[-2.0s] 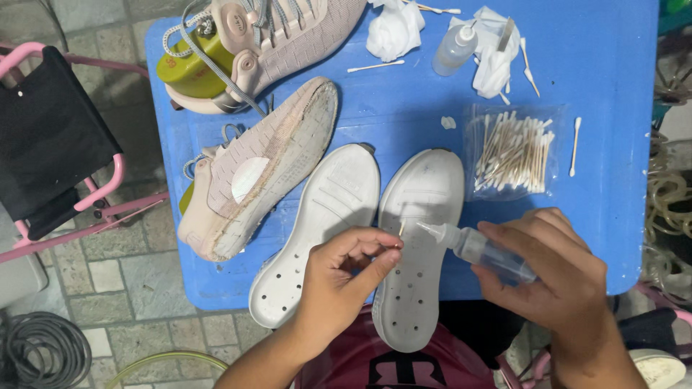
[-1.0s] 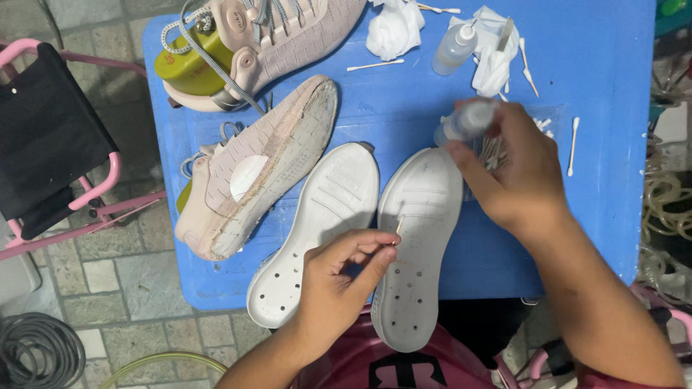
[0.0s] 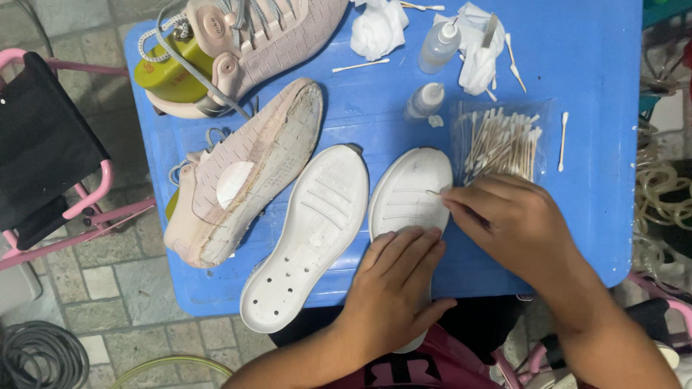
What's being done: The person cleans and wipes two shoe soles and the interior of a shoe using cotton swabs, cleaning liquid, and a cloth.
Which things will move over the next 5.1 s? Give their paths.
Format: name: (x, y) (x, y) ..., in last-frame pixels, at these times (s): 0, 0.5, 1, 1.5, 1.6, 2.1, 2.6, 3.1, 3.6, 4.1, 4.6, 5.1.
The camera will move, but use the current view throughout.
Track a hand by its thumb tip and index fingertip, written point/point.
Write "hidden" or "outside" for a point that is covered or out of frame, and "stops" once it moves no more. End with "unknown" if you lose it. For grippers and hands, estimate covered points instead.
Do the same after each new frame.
wooden cotton swab: (437, 193) (430, 191) (431, 191) (420, 190) (439, 190) (439, 202) (429, 202) (438, 205) (401, 204) (430, 202) (445, 208) (420, 215)
right hand: (453, 204)/(452, 194) (439, 200)/(442, 191) (437, 197)/(442, 194) (433, 200)/(442, 198) (445, 202)/(454, 200) (445, 218)/(447, 209) (439, 219)/(448, 217) (439, 218)/(444, 213) (424, 215)/(425, 212) (445, 213)/(446, 211) (456, 219)/(469, 222) (437, 232)/(443, 226)

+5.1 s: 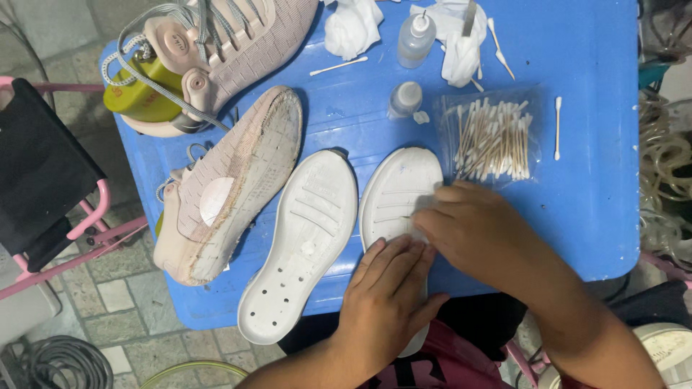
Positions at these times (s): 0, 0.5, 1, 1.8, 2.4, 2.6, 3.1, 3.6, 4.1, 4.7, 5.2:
wooden cotton swab: (410, 217) (416, 216) (391, 216) (384, 218) (386, 216) (393, 212) (415, 212) (413, 212) (408, 213) (426, 212) (409, 212)
left hand: (441, 299)/(430, 247) (441, 333)/(429, 254) (432, 343)/(425, 257) (434, 340)/(425, 256) (432, 335)/(426, 255) (433, 335)/(427, 252) (432, 333)/(429, 250) (429, 337)/(429, 253) stops
right hand: (428, 234)/(433, 228) (433, 236)/(427, 222) (412, 226)/(412, 223) (402, 227)/(402, 222) (408, 224)/(408, 218) (411, 221)/(411, 218) (436, 223)/(440, 224) (430, 229)/(429, 225) (428, 224)/(431, 223) (439, 231)/(431, 210) (429, 222)/(430, 220)

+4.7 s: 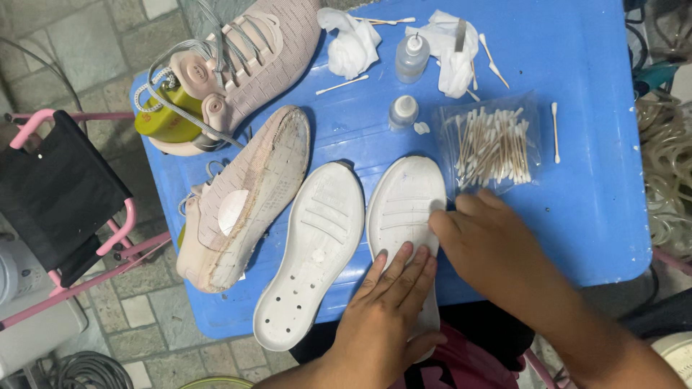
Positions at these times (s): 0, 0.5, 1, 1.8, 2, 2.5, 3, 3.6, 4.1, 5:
wooden cotton swab: (428, 221) (411, 222) (414, 223) (443, 215) (518, 321) (434, 350) (405, 223) (393, 227) (395, 222) (381, 277)
white shoe sole: (408, 256) (409, 255) (410, 258) (408, 262) (410, 259) (402, 251) (403, 253) (413, 236) (414, 238) (413, 247)
left hand: (436, 348)/(431, 261) (433, 350)/(432, 263) (434, 350)/(431, 263) (439, 344)/(433, 267) (437, 341)/(433, 264) (420, 331)/(418, 280) (436, 350)/(355, 254) (433, 325)/(356, 237) (432, 325)/(355, 240) (365, 294)/(362, 284)
right hand: (441, 239)/(433, 219) (432, 230)/(432, 229) (437, 228)/(437, 228) (460, 234)/(456, 225) (522, 333)/(513, 324) (468, 363)/(475, 352) (418, 230)/(414, 221) (411, 231)/(403, 225) (410, 229)/(404, 221) (399, 273)/(392, 230)

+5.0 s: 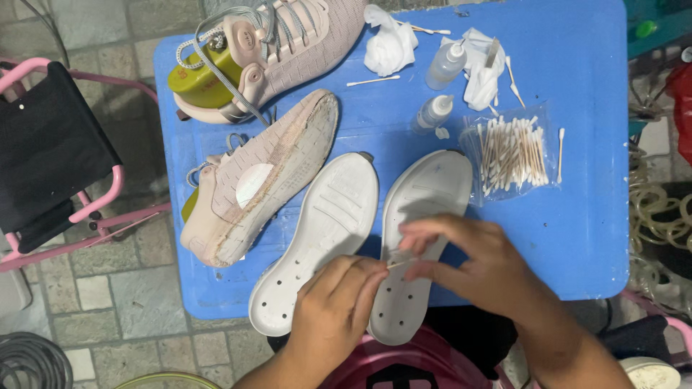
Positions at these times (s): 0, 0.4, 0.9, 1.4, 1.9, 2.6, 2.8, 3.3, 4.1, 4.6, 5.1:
small clear squeeze bottle: (434, 112) (435, 117) (474, 246) (472, 252) (472, 164) (427, 113) stops
wooden cotton swab: (398, 263) (377, 251) (391, 243) (399, 242) (400, 242) (400, 239) (416, 244) (406, 214) (407, 224) stops
left hand: (380, 277)/(379, 267) (369, 266)/(364, 258) (385, 263)/(380, 256) (394, 265)/(389, 255) (391, 264)/(385, 259) (399, 270)/(392, 261) (415, 275)/(408, 261) (432, 348)/(413, 288) (423, 339)/(394, 271) stops
right hand: (413, 261)/(412, 219) (427, 137)/(450, 101) (464, 261)/(465, 219) (457, 268)/(461, 228) (460, 189)/(471, 151) (430, 231)/(439, 227) (416, 263)/(421, 253) (421, 229)/(417, 213) (423, 238)/(416, 223) stops

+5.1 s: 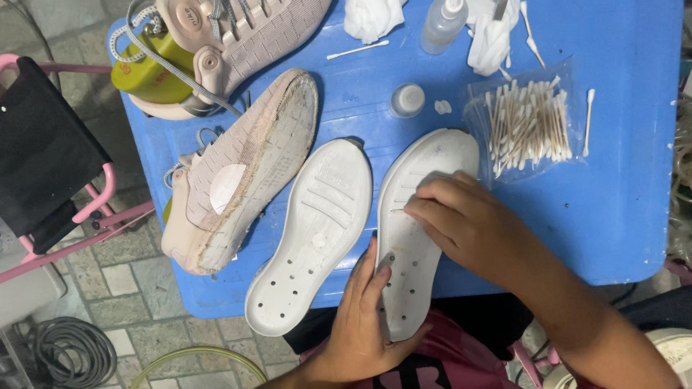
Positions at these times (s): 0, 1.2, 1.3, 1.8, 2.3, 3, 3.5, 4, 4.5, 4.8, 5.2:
wooden cotton swab: (400, 210) (407, 221) (411, 213) (401, 221) (399, 220) (402, 194) (401, 196) (404, 242) (402, 237) (391, 257) (392, 241)
left hand: (425, 328)/(385, 264) (426, 328)/(385, 264) (425, 328)/(384, 264) (426, 331)/(387, 264) (427, 329)/(385, 263) (425, 328)/(384, 262) (427, 329)/(383, 263) (425, 324)/(373, 258) (426, 323)/(370, 255) (429, 325)/(360, 246) (427, 324)/(360, 245)
right hand: (418, 234)/(410, 218) (417, 233)/(406, 225) (418, 237)/(408, 231) (418, 238)/(407, 231) (411, 235)/(406, 230) (411, 212)/(405, 207) (411, 201)/(408, 196) (418, 250)/(404, 243) (416, 246)/(408, 239) (408, 264)/(398, 260) (406, 263)/(398, 255)

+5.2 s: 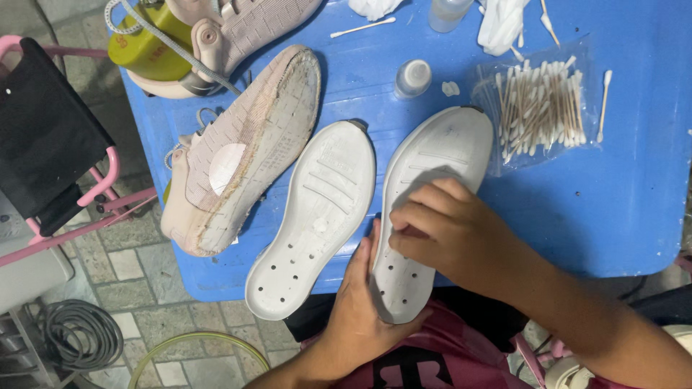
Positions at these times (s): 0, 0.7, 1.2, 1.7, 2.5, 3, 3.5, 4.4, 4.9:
wooden cotton swab: (394, 231) (402, 232) (399, 231) (396, 238) (392, 254) (369, 226) (366, 233) (371, 216) (365, 235)
white shoe sole: (421, 213) (423, 214) (422, 213) (423, 213) (427, 216) (404, 202) (404, 204) (406, 199) (405, 197)
left hand: (428, 317)/(361, 235) (428, 317)/(364, 238) (428, 315)/(364, 236) (429, 315)/(364, 235) (432, 315)/(367, 237) (397, 297)/(331, 235) (398, 288)/(337, 234) (402, 282)/(342, 229) (403, 285)/(340, 228)
right hand: (407, 255)/(399, 246) (411, 262)/(400, 253) (401, 259)/(394, 254) (405, 257)/(394, 250) (404, 264)/(392, 262) (397, 226)/(384, 221) (384, 231)/(372, 224) (392, 225)/(377, 217) (389, 236)/(375, 227)

